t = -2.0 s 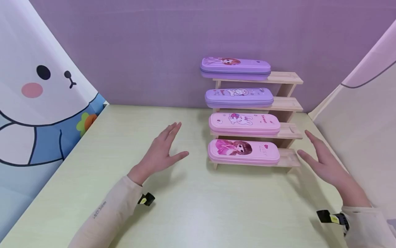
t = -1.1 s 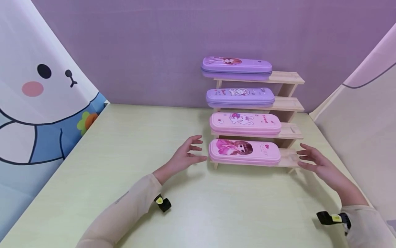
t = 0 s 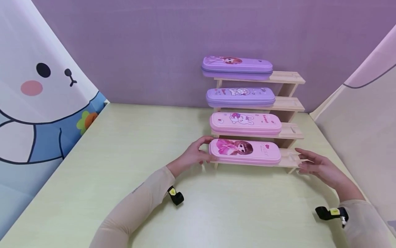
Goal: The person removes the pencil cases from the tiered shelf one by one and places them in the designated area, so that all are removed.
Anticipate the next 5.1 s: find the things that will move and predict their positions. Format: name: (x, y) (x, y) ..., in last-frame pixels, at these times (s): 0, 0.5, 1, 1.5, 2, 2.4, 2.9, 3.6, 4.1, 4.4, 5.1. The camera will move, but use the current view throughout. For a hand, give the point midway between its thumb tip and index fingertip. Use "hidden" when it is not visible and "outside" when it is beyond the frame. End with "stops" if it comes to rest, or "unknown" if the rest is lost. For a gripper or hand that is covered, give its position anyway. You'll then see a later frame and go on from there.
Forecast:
pink pencil case with girl picture: (245, 150) (242, 152) (226, 153) (203, 153) (179, 150) (166, 146) (153, 137) (138, 127) (129, 123) (123, 121) (114, 115)
left hand: (215, 148) (213, 148) (197, 151) (175, 152) (151, 150) (138, 149) (125, 143) (113, 138) (105, 135) (100, 134) (96, 129)

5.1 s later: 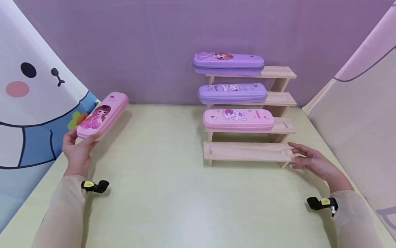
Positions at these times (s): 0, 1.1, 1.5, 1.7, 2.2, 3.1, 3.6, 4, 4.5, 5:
pink pencil case with girl picture: (104, 115) (115, 115) stops
left hand: (86, 130) (102, 125) (107, 125) (106, 125) (104, 128) (100, 128) (93, 122) (95, 117) (113, 111) (142, 113)

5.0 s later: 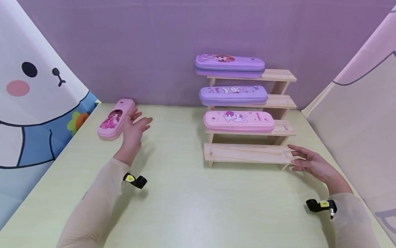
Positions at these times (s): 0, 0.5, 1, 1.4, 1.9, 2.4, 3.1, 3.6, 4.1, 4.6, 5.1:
pink pencil case with bunny picture: (239, 121) (239, 121) (239, 121) (239, 121) (239, 121) (240, 121) (236, 122) (225, 125) (214, 126) (200, 125) (186, 124)
left hand: (143, 114) (167, 118) (189, 122) (200, 120) (208, 119) (213, 120) (208, 122) (197, 125) (185, 126) (171, 128) (157, 129)

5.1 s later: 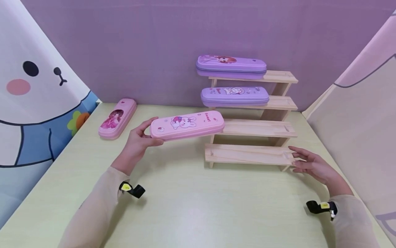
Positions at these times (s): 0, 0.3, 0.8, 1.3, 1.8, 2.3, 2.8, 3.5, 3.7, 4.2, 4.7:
pink pencil case with bunny picture: (187, 125) (180, 125) (169, 123) (159, 119) (150, 115) (144, 111) (139, 108) (136, 105) (134, 104) (131, 104) (130, 105)
left hand: (158, 129) (151, 129) (139, 128) (130, 125) (123, 124) (118, 121) (116, 121) stops

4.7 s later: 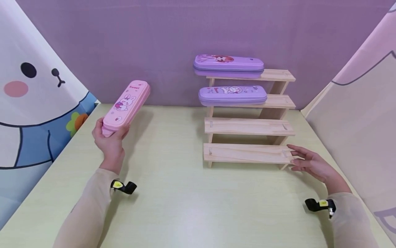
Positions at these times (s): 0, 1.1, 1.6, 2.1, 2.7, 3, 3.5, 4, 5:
pink pencil case with bunny picture: (127, 105) (133, 115) (136, 119) stops
left hand: (113, 120) (121, 126) (124, 128) (124, 129) (126, 130) (126, 131) (126, 131) (125, 132) (133, 123)

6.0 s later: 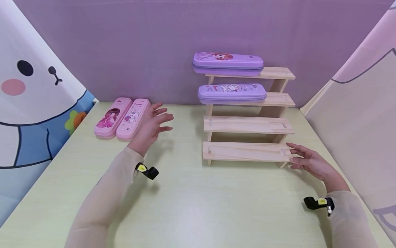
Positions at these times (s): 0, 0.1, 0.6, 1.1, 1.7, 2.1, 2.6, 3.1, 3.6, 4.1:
purple pencil case with bunny picture: (232, 92) (232, 92) (232, 92) (232, 92) (232, 93) (233, 93) (231, 94) (224, 96) (223, 97) (222, 99)
left hand: (165, 108) (168, 108) (182, 101) (193, 97) (204, 91) (204, 88) (203, 89) (196, 93) (195, 97) (196, 101)

